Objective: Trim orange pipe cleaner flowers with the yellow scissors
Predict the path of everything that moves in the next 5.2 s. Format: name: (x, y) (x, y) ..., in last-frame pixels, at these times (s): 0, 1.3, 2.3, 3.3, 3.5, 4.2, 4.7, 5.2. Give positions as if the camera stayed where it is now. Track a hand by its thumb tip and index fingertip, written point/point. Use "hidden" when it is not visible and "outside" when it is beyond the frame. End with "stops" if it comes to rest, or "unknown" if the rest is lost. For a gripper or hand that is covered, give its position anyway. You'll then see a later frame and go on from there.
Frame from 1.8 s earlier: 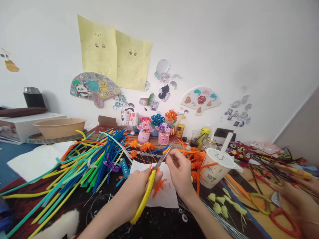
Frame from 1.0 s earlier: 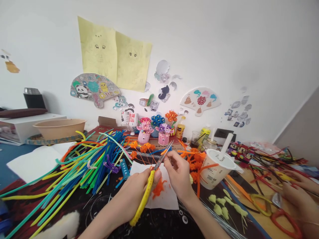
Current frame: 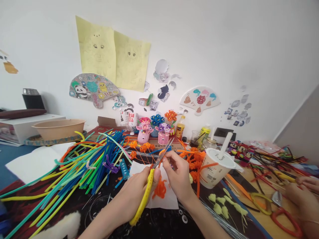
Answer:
yellow-handled scissors: (153, 170) (157, 172) (156, 174) (148, 169) (149, 169) (152, 169) (147, 167) (135, 165)
orange pipe cleaner flower: (162, 155) (175, 150) (172, 151) (149, 160) (159, 177) (161, 171) (165, 174) (168, 168)
left hand: (160, 172)/(153, 187) (165, 177)/(158, 185) (165, 176)/(156, 193) (153, 169)/(146, 187) (155, 170)/(147, 188) (161, 171)/(148, 189) (156, 170)/(147, 187) (129, 167)/(128, 164)
right hand: (164, 158)/(164, 165) (175, 151)/(171, 156) (171, 153)/(168, 158) (167, 151)/(166, 153) (163, 154)/(162, 154) (165, 152)/(164, 157) (166, 152)/(165, 156) unknown

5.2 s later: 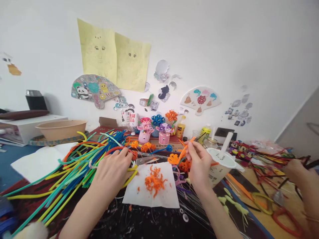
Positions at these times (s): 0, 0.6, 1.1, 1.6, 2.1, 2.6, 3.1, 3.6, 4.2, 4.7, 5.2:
yellow-handled scissors: (137, 164) (135, 159) (145, 156) (151, 163) (137, 155) (139, 156) (124, 151) (126, 153) (115, 149) (115, 149) (123, 151)
orange pipe cleaner flower: (169, 167) (172, 161) (161, 175) (157, 172) (154, 174) (151, 171) (154, 166) (155, 166) (154, 166) (154, 172) (153, 172)
left hand: (131, 167)/(130, 163) (123, 160)/(127, 156) (154, 164)/(147, 166) (163, 173)/(151, 171) (156, 164)/(148, 160) (154, 159)/(148, 157) (144, 151)/(138, 154) (146, 156)/(144, 161) (137, 146)/(133, 154) (137, 146)/(133, 156) (142, 149)/(136, 161)

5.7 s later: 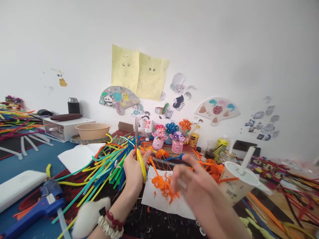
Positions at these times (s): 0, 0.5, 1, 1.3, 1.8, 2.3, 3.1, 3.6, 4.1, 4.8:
yellow-handled scissors: (138, 149) (135, 148) (135, 148) (136, 149) (138, 151) (138, 151) (142, 151) (152, 152) (149, 150) (165, 167)
orange pipe cleaner flower: (158, 178) (160, 178) (159, 178) (159, 178) (159, 180) (161, 180) (159, 186) (167, 170) (164, 166) (182, 157)
left hand: (154, 151)/(143, 155) (152, 148)/(143, 154) (152, 148)/(143, 154) (154, 148)/(145, 155) (155, 150)/(146, 156) (155, 153)/(149, 160) (156, 151)/(155, 163) (167, 160)/(158, 162) (162, 153)/(155, 158) (171, 169)/(163, 173)

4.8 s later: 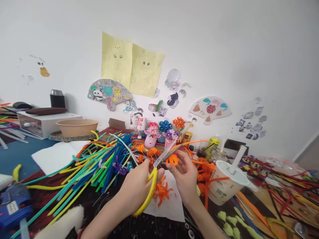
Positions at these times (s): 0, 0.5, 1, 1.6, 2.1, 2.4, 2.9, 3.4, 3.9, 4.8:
left hand: (161, 170)/(153, 175) (162, 172)/(154, 178) (161, 173)/(153, 177) (162, 172)/(153, 176) (158, 172)/(150, 177) (157, 173)/(150, 177) (156, 172)/(149, 178) (155, 173)/(149, 175) (155, 172)/(147, 175) (159, 174)/(149, 181)
right hand: (167, 164)/(172, 153) (165, 165)/(170, 154) (166, 164)/(172, 154) (167, 164)/(172, 155) (168, 163)/(173, 152) (167, 162)/(172, 151) (168, 163)/(171, 152) (169, 163)/(170, 152) (171, 162)/(171, 152) (176, 156)/(174, 158)

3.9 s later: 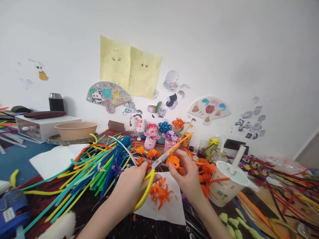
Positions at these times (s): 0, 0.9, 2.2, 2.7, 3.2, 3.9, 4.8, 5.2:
yellow-handled scissors: (153, 169) (155, 172) (157, 175) stops
orange pipe cleaner flower: (173, 159) (173, 164) (171, 171) (170, 169) (171, 172) stops
left hand: (154, 174)/(147, 177) (159, 176)/(149, 183) (162, 179)/(153, 184) (163, 178)/(151, 187) (163, 180)/(152, 187) (162, 180)/(154, 185) (161, 179)/(153, 183) (163, 178)/(153, 188)
right hand: (170, 164)/(171, 154) (175, 158)/(173, 159) (172, 164)/(170, 167) (176, 159)/(174, 163) (175, 162)/(175, 165) (173, 163)/(171, 167) stops

